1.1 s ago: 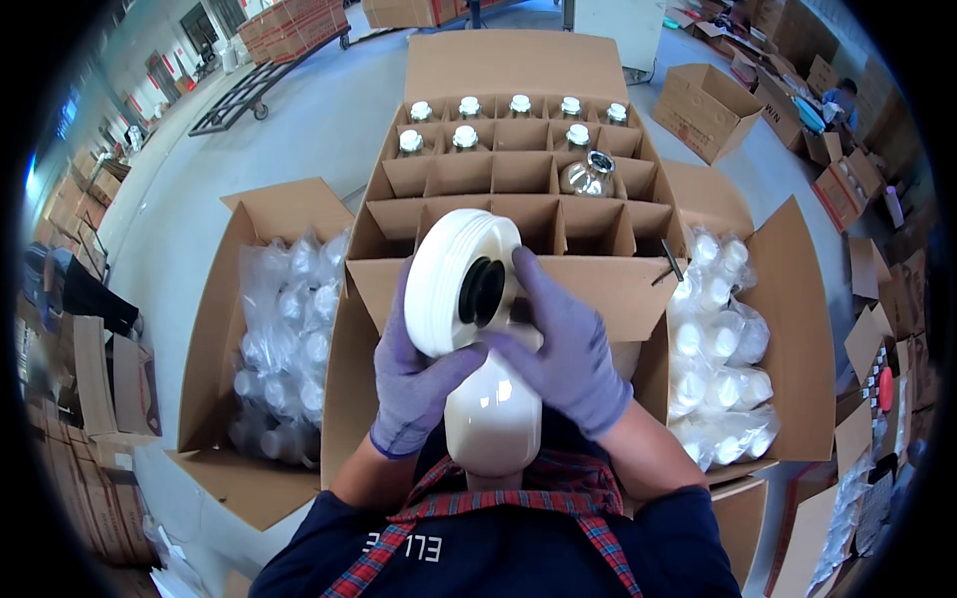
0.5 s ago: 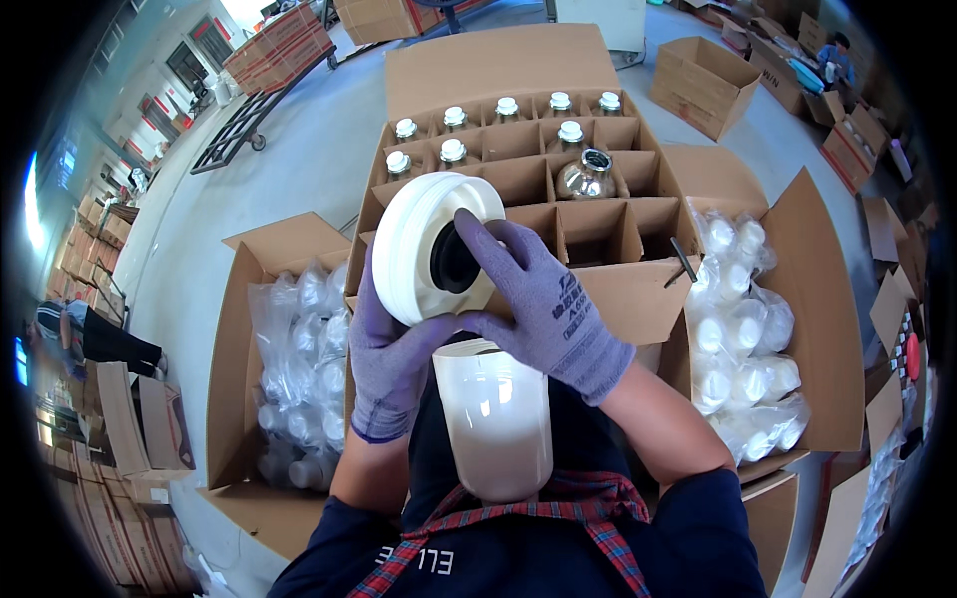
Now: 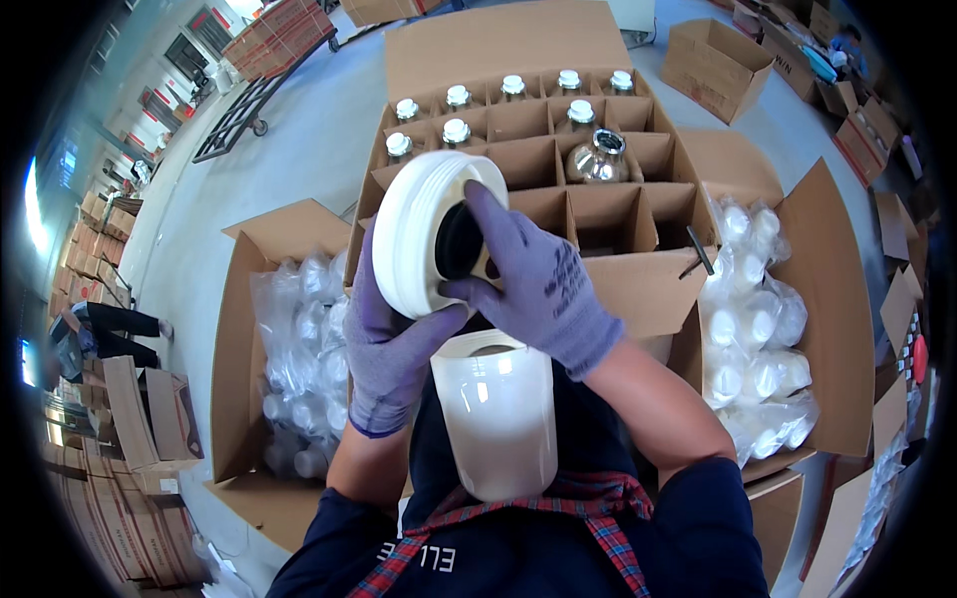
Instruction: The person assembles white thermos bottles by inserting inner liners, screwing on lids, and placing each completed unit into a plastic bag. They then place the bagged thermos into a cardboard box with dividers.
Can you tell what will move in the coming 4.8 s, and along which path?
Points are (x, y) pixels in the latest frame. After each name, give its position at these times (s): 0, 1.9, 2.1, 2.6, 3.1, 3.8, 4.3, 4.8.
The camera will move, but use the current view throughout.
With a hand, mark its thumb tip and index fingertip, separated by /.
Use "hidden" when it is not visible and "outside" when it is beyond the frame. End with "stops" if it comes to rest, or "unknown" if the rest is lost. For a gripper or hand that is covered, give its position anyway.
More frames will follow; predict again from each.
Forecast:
cream thermos body with handle: (496, 416) (491, 412) (495, 406) (492, 391) (525, 469) (514, 509) (526, 522) (534, 498)
cream base cap with black center: (441, 236) (483, 331) (490, 328) (490, 321) (529, 462) (582, 535) (582, 549) (609, 508)
metal T-shaped wrench: (698, 253) (698, 253) (698, 253) (698, 253) (675, 371) (581, 570) (587, 569) (705, 522)
left hand: (462, 306)/(388, 206) (435, 336)/(451, 312) (439, 338)/(465, 311) (415, 310)/(442, 282) (495, 398)/(518, 389) (602, 485)/(594, 478) (549, 459)/(538, 448) (522, 543)/(470, 525)
right hand: (446, 277)/(476, 200) (526, 366)/(513, 318) (508, 395)/(518, 310) (539, 330)/(539, 267) (674, 216)/(704, 201) (603, 577)/(604, 563) (591, 570)/(606, 552) (681, 559)/(686, 532)

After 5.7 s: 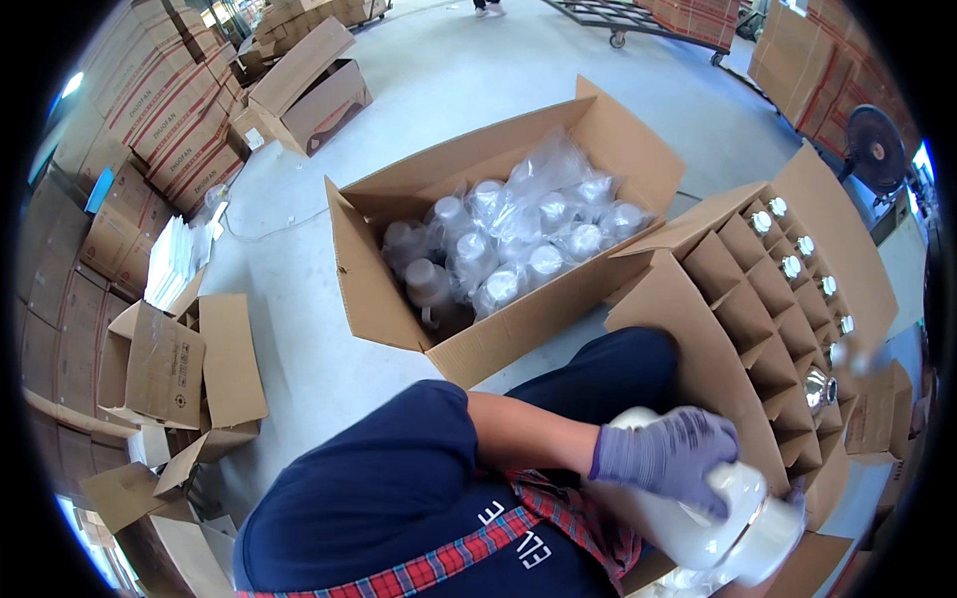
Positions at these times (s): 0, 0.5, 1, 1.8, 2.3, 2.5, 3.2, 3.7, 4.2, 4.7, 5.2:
cream thermos body with handle: (691, 508) (665, 457) (665, 457) (665, 457) (665, 457) (665, 457) (665, 457) (665, 457) (598, 340) (484, 283) (471, 305)
metal T-shaped wrench: (760, 552) (795, 514) stops
clear plastic bag: hidden (483, 258) (638, 259) (814, 365) (801, 359) (764, 329) (751, 353) (701, 445) (602, 331) (487, 277) (472, 299)
left hand: (713, 505)/(704, 472) (502, 272)/(478, 251) (638, 273)/(633, 279) (796, 367)/(805, 321) (747, 322)/(777, 291) (709, 292)/(727, 263) (677, 354)/(690, 349) (534, 456)/(562, 450) (522, 337)/(533, 317) (458, 308)/(451, 293) (472, 354)/(469, 350)
right hand: (795, 500)/(794, 505) (790, 517)/(809, 510) (736, 395)/(772, 343) (840, 334)/(825, 322) (819, 409)/(823, 403) (796, 404)/(801, 396) (733, 422)/(744, 411) (573, 578)/(586, 556) (649, 566)/(660, 551) (663, 533)/(668, 518) (677, 509)/(680, 499)

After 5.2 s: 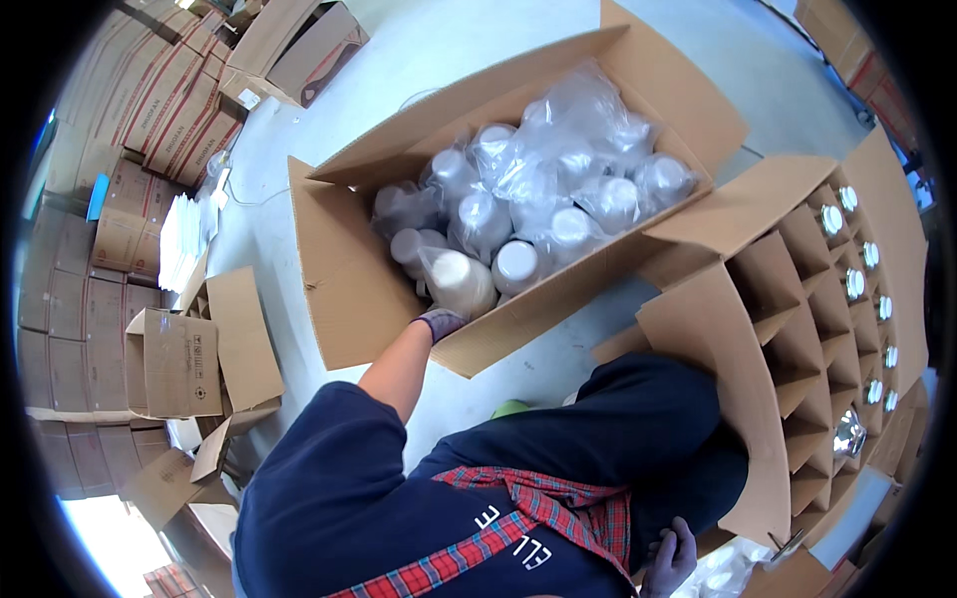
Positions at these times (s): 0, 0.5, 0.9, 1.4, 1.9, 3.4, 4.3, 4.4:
grey-white thermos body with handle: (417, 254) (421, 247) (430, 222) (746, 571) (786, 531) outside outside outside
silver glass liner with white stopper: (854, 284) (854, 284) (854, 284) (854, 284) (854, 284) hidden (643, 534) (648, 543)
grey-white thermos cup lid: (407, 245) (412, 239) (423, 185) outside hidden (599, 589) hidden hidden
left hand: (469, 330)/(467, 323) (424, 263)/(419, 262) (402, 217)/(394, 206) (617, 483)/(637, 468) (741, 427)/(727, 454) (562, 540)/(625, 501) outside/(720, 577) outside/(720, 588)
right hand: (669, 533)/(675, 520) (667, 530)/(670, 518) (648, 541)/(664, 528) (789, 519)/(808, 479) (857, 359)/(858, 358) (733, 563)/(751, 542) (636, 579)/(663, 559) (633, 574)/(667, 555)

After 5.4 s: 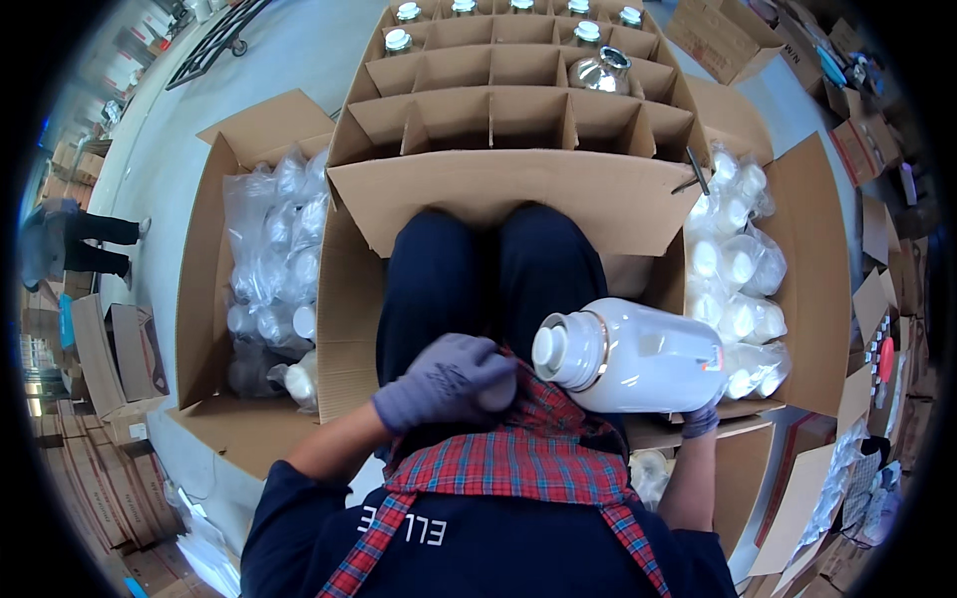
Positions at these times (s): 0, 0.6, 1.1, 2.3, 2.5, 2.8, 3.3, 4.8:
grey-white thermos body with handle: (640, 356) (572, 377) (574, 289) (536, 319) (506, 328) (495, 321) stops
grey-white thermos cup lid: (495, 384) (463, 321) (456, 344) (532, 428) (508, 428) (502, 413) (502, 413) hidden
grey-white base cap with black center: hidden hidden hidden hidden hidden (638, 342) (405, 203) (473, 86)
left hand: (483, 408)/(506, 335) (452, 298)/(476, 295) (465, 376)/(457, 329) (395, 213)/(391, 170) (537, 406)/(556, 351) (585, 424)/(578, 279) (435, 308)/(338, 197) (489, 154)/(436, 60)
right hand: (680, 370)/(687, 351) (621, 401)/(643, 366) (645, 296)/(650, 253) (728, 407)/(733, 406) (766, 410)/(773, 396) (696, 326)/(701, 264) (436, 254)/(429, 180) (460, 135)/(474, 110)

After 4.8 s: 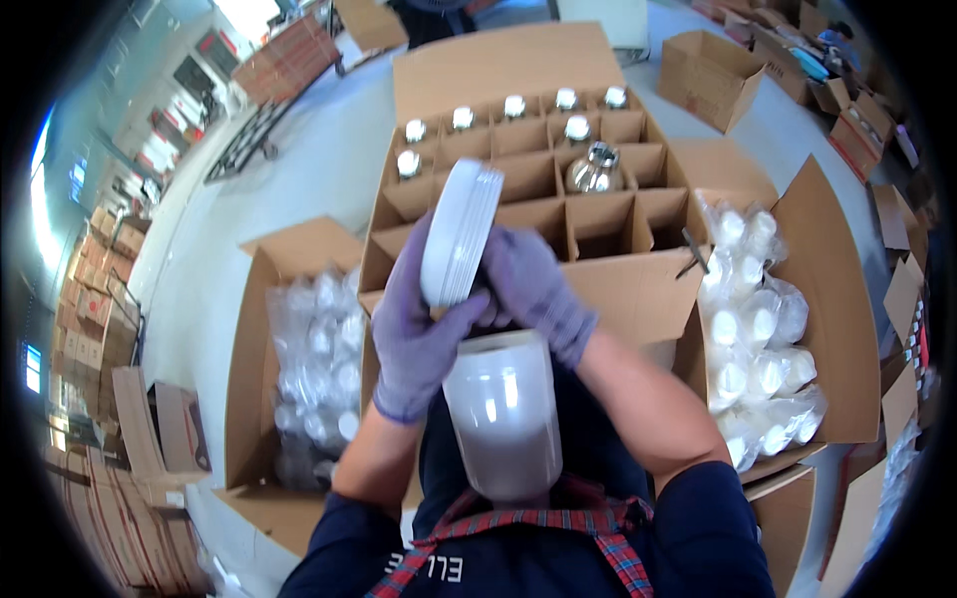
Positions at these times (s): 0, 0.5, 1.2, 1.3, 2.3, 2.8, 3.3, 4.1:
grey-white thermos body with handle: (502, 416) (504, 414) (507, 405) (507, 404) (511, 396) (515, 404) (503, 409) (548, 468)
grey-white base cap with black center: (461, 235) (492, 331) (500, 331) (497, 331) (512, 333) (504, 337) (497, 348) (552, 462)
left hand: (480, 299)/(423, 221) (446, 353)/(473, 319) (444, 320)/(459, 306) (415, 320)/(450, 300) (463, 306)/(504, 306) (468, 335)/(504, 330) (459, 340)/(485, 339) (523, 399)/(530, 407)
right hand: (457, 280)/(469, 250) (530, 338)/(502, 308) (532, 402)/(515, 315) (534, 357)/(529, 296) (488, 393)/(494, 307) (506, 378)/(503, 313) (524, 349)/(523, 324) (688, 218)/(704, 217)

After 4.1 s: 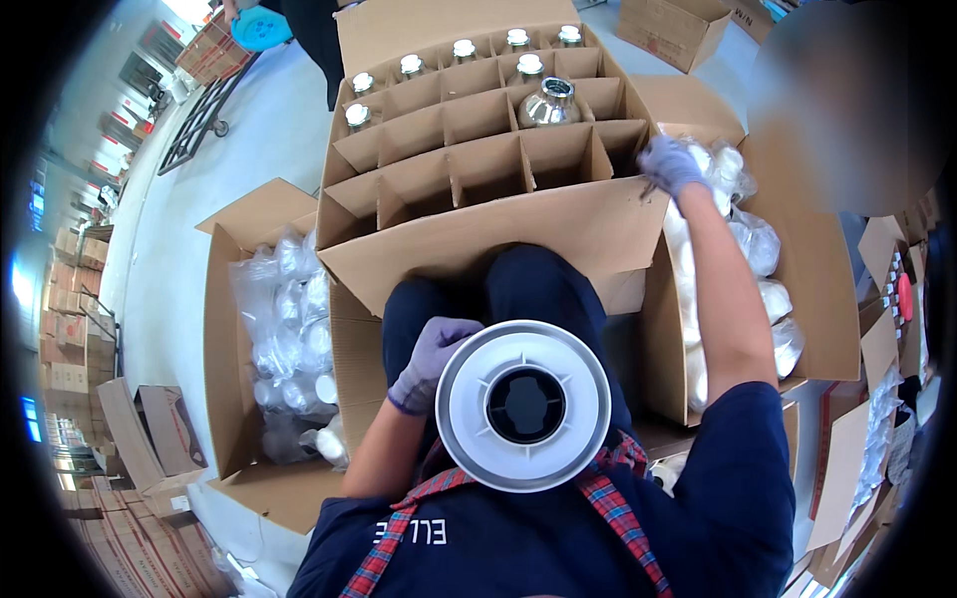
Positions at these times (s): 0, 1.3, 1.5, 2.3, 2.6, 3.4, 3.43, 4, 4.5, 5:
metal T-shaped wrench: (650, 182) (621, 428) (642, 435) (610, 169) (625, 180) stops
grey-white thermos body with handle: (520, 411) (533, 443) (550, 446) (451, 331) (457, 319) (473, 365) stops
grey-white thermos cup lid: hidden (444, 422) (466, 419) (494, 426) (520, 342) (449, 275) stops
grey-white base cap with black center: (523, 405) (610, 444) (627, 446) (427, 261) hidden hidden hidden hidden hidden hidden
clear plastic bag: hidden hidden hidden hidden (690, 248) (530, 182) (532, 173) (430, 160) (410, 179) (428, 257)
left hand: (485, 343)/(494, 350) (522, 484)/(473, 454) (527, 491)/(479, 457) (439, 405)/(444, 395) (447, 361)/(413, 331) (496, 224)/(492, 169) (490, 180)/(481, 137) (319, 190)/(289, 162) (377, 222)/(376, 202) (367, 318)/(372, 298)
right hand: (640, 149)/(657, 148) (629, 439)/(637, 427) (648, 452)/(654, 431) (605, 177)/(623, 159) (680, 240)/(696, 228) (523, 71)/(509, 42) (523, 36)/(512, 21) (455, 146)/(454, 133) (449, 166)/(446, 134) (507, 263)/(494, 251)

